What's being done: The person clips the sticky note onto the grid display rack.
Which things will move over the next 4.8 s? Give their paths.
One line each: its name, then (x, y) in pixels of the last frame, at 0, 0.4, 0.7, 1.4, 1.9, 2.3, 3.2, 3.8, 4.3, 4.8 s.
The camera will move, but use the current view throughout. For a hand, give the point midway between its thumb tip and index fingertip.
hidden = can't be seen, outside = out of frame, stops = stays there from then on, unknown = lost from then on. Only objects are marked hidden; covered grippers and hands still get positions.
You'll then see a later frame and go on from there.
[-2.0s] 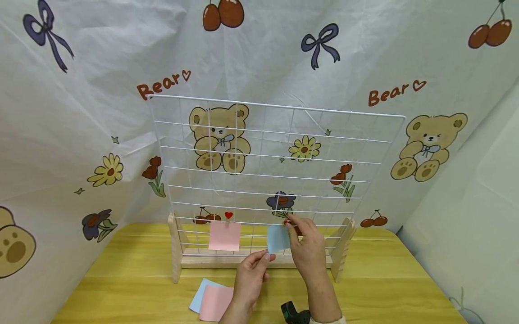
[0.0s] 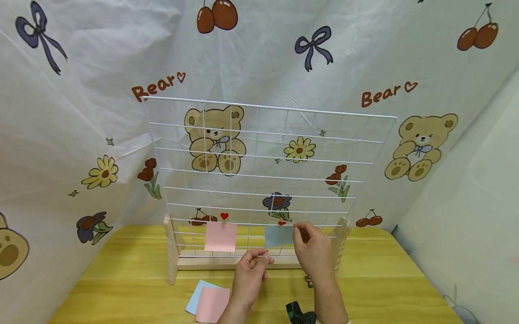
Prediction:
left hand: (272, 253) (271, 251) (271, 250) (272, 250) (275, 253) (271, 261) (224, 284) (216, 301) (211, 304) (212, 304)
right hand: (297, 230) (300, 239) (297, 246) (315, 272) (321, 281) stops

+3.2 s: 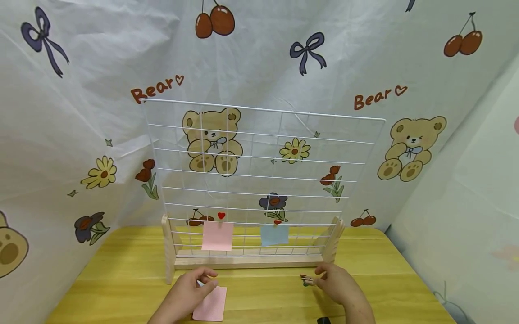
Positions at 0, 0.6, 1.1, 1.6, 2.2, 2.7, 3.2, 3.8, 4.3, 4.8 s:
left hand: (221, 282) (213, 299) (208, 302) (210, 302) (208, 301) (208, 295) (207, 293) (209, 295) stops
right hand: (318, 280) (317, 280) (317, 279) (318, 281) (312, 285) (311, 286) (311, 288) (310, 287) stops

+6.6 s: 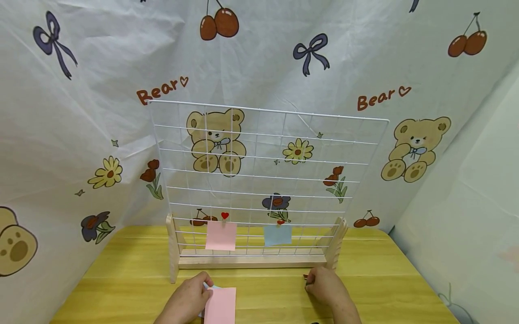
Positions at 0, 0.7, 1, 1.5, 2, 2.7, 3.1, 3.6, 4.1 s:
pink sticky note: (221, 306) (222, 305) (223, 305) (223, 303) (224, 302) (226, 300) (227, 302) (230, 298) (230, 296)
light blue sticky note: (215, 287) (203, 314) (203, 315) (203, 314) (204, 314) (205, 313) (205, 312) stops

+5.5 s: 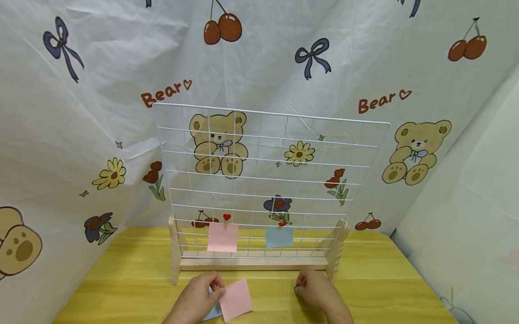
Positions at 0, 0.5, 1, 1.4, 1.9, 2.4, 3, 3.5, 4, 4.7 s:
pink sticky note: (235, 300) (237, 290) (239, 282) (238, 277) (239, 270) (236, 264) (232, 253) (231, 251) (238, 242) (241, 230)
light blue sticky note: (213, 310) (213, 307) (208, 300) stops
left hand: (227, 292) (227, 290) (227, 285) (227, 281) (226, 276) (224, 272) (220, 262) (219, 259) (226, 252) (230, 243)

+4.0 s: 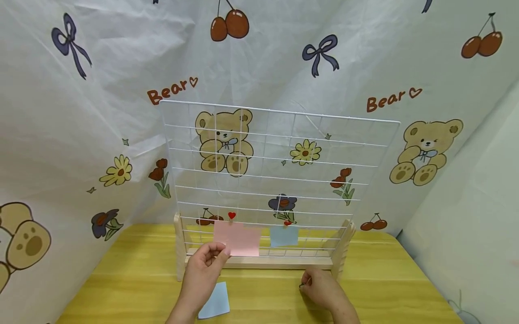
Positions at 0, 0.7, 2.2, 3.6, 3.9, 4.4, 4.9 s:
pink sticky note: (243, 241) (246, 228) (254, 220) (267, 210) stops
wooden clip with green decoration: (302, 285) (303, 284) (303, 282) (302, 275) (298, 267) (300, 253) (303, 248)
left hand: (231, 250) (235, 242) (243, 233) (254, 223) stops
right hand: (306, 288) (306, 287) (306, 286) (305, 279) (300, 272) (302, 256) (306, 251)

